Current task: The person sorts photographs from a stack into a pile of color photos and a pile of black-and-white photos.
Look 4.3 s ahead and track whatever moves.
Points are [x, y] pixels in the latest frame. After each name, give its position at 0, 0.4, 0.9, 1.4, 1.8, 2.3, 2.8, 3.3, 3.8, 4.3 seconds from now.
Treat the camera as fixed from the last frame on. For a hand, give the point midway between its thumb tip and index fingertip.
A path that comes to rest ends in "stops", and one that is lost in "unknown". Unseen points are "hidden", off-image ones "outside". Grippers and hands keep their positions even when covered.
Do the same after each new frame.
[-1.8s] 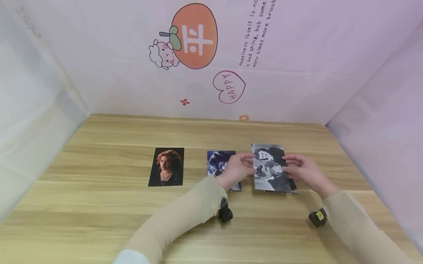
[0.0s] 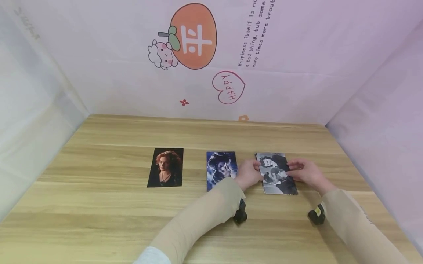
left hand: [266, 172] [266, 173] [264, 172] [266, 172] [268, 168] [251, 164] [228, 162] [216, 162] [215, 165] [215, 166]
right hand: [290, 170] [290, 170] [290, 171] [292, 167] [289, 161] [272, 158] [253, 160] [245, 162] [240, 167] [241, 168]

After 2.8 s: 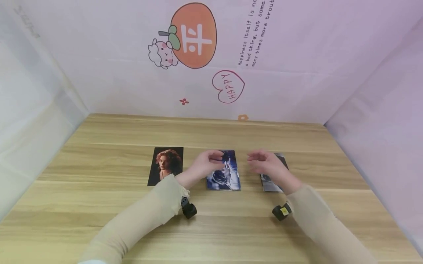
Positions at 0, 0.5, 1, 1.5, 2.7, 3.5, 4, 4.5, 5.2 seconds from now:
blue and purple color photo: [223, 170] [223, 170] [223, 170] [223, 170] [223, 165] [237, 163] [258, 164] [269, 165] [280, 155]
left hand: [228, 161] [216, 161] [215, 164] [215, 165] [212, 166] [227, 162] [248, 165] [259, 165] [270, 156]
right hand: [252, 158] [245, 161] [240, 166] [240, 166] [240, 165] [256, 162] [275, 164] [286, 164] [296, 157]

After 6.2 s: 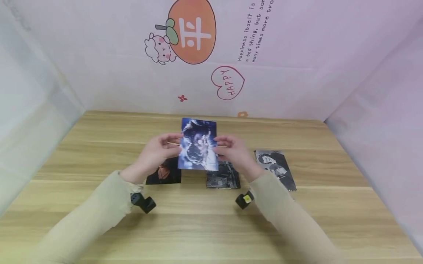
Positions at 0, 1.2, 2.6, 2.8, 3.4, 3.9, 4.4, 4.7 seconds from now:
blue and purple color photo: [198, 144] [164, 164] stops
left hand: [186, 144] [154, 165] [155, 167] [156, 167] [163, 159] [184, 159] [199, 161] [208, 163]
right hand: [217, 145] [182, 162] [184, 163] [184, 161] [194, 153] [215, 152] [231, 156] [237, 156]

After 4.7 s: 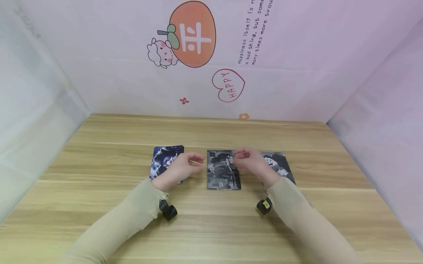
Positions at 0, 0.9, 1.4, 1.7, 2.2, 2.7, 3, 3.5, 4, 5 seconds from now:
black-and-white scene photo: [223, 169] [223, 169] [223, 170] [223, 168] [224, 166] [225, 166] [231, 167] [247, 170] [265, 169] [277, 169]
left hand: [208, 164] [214, 165] [215, 165] [215, 166] [213, 165] [214, 166] [220, 166] [236, 169] [254, 167] [263, 167]
right hand: [237, 157] [242, 163] [241, 165] [242, 164] [242, 162] [245, 162] [251, 162] [266, 166] [283, 165] [294, 167]

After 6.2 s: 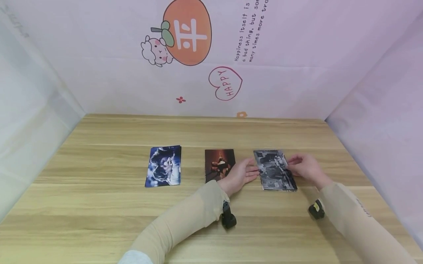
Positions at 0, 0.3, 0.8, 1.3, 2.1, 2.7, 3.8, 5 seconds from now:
right hand: [290, 166] [290, 165] [291, 159] [274, 160] [250, 164] [241, 164] [237, 165] [240, 162]

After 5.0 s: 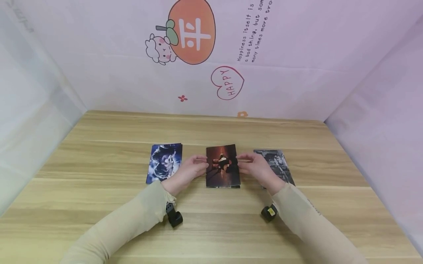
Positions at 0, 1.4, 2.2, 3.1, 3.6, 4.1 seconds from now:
dark red-orange color photo: [222, 166] [205, 161] [169, 160] [165, 163] stops
left hand: [212, 163] [195, 158] [160, 158] [159, 162] stops
right hand: [241, 161] [225, 158] [190, 156] [183, 160] stops

